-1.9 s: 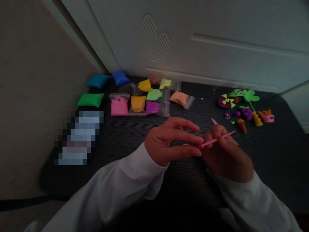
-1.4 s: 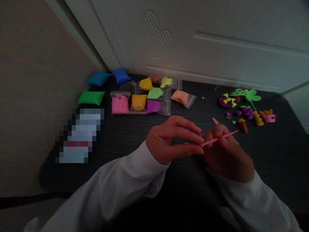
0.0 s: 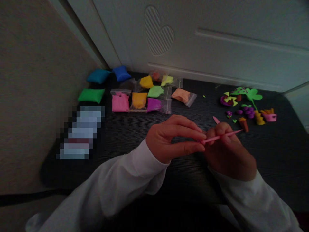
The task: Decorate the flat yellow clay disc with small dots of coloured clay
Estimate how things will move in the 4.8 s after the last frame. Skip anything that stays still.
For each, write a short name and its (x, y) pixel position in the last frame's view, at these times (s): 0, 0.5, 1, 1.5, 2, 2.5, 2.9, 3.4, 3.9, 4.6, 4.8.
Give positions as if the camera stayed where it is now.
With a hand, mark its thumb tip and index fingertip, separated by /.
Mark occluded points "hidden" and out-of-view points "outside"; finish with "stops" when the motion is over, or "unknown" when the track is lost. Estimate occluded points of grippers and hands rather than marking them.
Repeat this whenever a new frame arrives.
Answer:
pink ball-tipped sculpting stick: (223, 136) (219, 136) (204, 132) stops
left hand: (203, 153)/(209, 141) (196, 141)/(200, 133) (190, 132)/(193, 128) (197, 140)/(200, 136) (159, 102)/(172, 106) (153, 98)/(170, 100) (179, 112)/(198, 120) (186, 123)/(205, 124) (189, 123)/(200, 121) (200, 138)/(204, 138) (202, 139)/(204, 139)
right hand: (225, 138)/(222, 137) (209, 138)/(204, 129) (212, 136)/(205, 125) (201, 144)/(197, 132) (207, 137)/(204, 127) (205, 136)/(202, 129) (188, 147)/(186, 143) (185, 146)/(183, 142) (192, 144)/(190, 142) (205, 145)/(204, 142) (205, 146)/(204, 142)

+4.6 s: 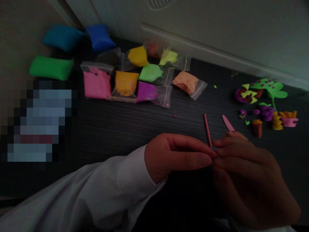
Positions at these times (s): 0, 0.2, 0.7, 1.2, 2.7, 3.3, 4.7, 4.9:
left hand: (214, 161)/(218, 158) (216, 163)/(217, 159) (169, 102)/(176, 110) (171, 106)/(178, 115) (177, 117)/(175, 114) (208, 120)/(198, 111) (202, 120)/(194, 118) (202, 118)/(195, 119)
right hand: (216, 166)/(218, 167) (216, 167)/(218, 166) (194, 161)/(193, 158) (190, 156)/(189, 152) (222, 146)/(219, 141) (248, 123)/(242, 116) (216, 137)/(214, 127) (216, 137)/(213, 127)

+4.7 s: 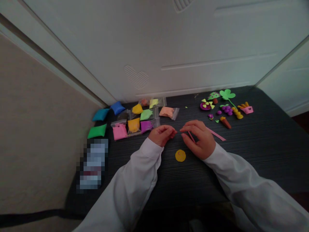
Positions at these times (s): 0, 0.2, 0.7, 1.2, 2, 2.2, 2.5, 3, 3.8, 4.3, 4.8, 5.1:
left hand: (174, 130)/(173, 131) (174, 129)/(174, 131) (176, 135)/(176, 136) (179, 135)/(179, 135) (178, 133)/(178, 135) (177, 134)/(178, 135) (179, 135)/(178, 135) (164, 126)/(165, 126) (174, 137)/(172, 135) (173, 136)/(170, 134) stops
right hand: (185, 137)/(181, 132) (185, 136)/(181, 132) (182, 138)/(178, 134) (183, 136)/(180, 133) (183, 138)/(181, 132) (183, 138)/(180, 132) (182, 138)/(180, 135) (192, 128)/(189, 125) (202, 122)/(200, 128) (202, 130)/(203, 132) (203, 125)/(200, 128) (202, 124)/(198, 128)

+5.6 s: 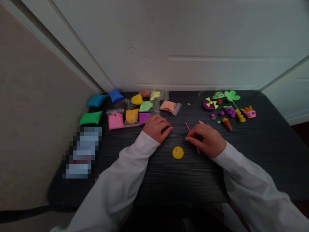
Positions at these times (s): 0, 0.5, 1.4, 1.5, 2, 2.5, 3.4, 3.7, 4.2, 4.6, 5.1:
pink plastic clay knife: (202, 123) (202, 123) (202, 123) (202, 123) (202, 123) (208, 130) (194, 138) (193, 137) (193, 137) (193, 137) (194, 135)
left hand: (172, 129)/(171, 126) (172, 127)/(170, 125) (172, 125)/(170, 126) (172, 126)/(170, 126) (175, 131)/(175, 129) (187, 141)/(187, 140) (186, 140)/(186, 139) (187, 140)/(186, 140) (187, 139)/(186, 138) (186, 138)/(185, 137) (187, 140)/(187, 135)
right hand: (188, 140)/(189, 139) (191, 145)/(192, 141) (192, 150)/(187, 140) (192, 151)/(186, 142) (197, 140)/(195, 135) (203, 133)/(203, 130) (201, 137)/(195, 137) (199, 136)/(193, 137) (198, 136)/(191, 137) (199, 136)/(193, 137) (199, 136)/(195, 135)

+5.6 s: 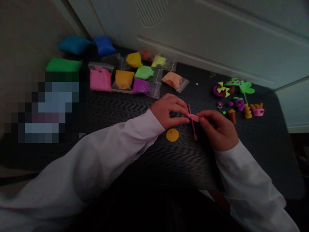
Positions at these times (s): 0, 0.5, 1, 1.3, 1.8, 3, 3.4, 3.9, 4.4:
left hand: (189, 121)/(189, 117) (188, 120)/(188, 117) (177, 111)/(178, 111) (172, 110)/(172, 108) (175, 109)/(174, 107) (177, 111)/(175, 104) (171, 110)/(176, 105) (172, 106)/(173, 110) (175, 112)/(178, 107)

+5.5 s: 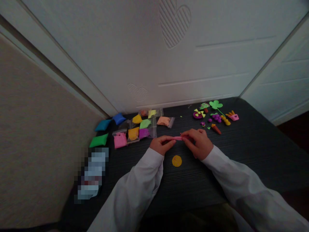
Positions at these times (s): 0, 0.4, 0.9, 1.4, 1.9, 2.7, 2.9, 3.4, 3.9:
pink plastic clay knife: (181, 139) (194, 134) (194, 137) (203, 139) stops
left hand: (176, 142)/(175, 139) (175, 141)/(176, 140) (176, 142)/(174, 140) (179, 146)/(179, 144) (180, 149)/(180, 146) (179, 148)/(180, 146) (179, 148)/(180, 146) (178, 145)/(179, 143) (173, 140)/(174, 138)
right hand: (185, 139)/(181, 137) (198, 135)/(194, 133) (198, 136)/(194, 135) (186, 146)/(179, 143) (184, 147)/(178, 145) (184, 147)/(180, 146) (184, 147)/(181, 146) (182, 147)/(178, 145) (182, 149)/(176, 140)

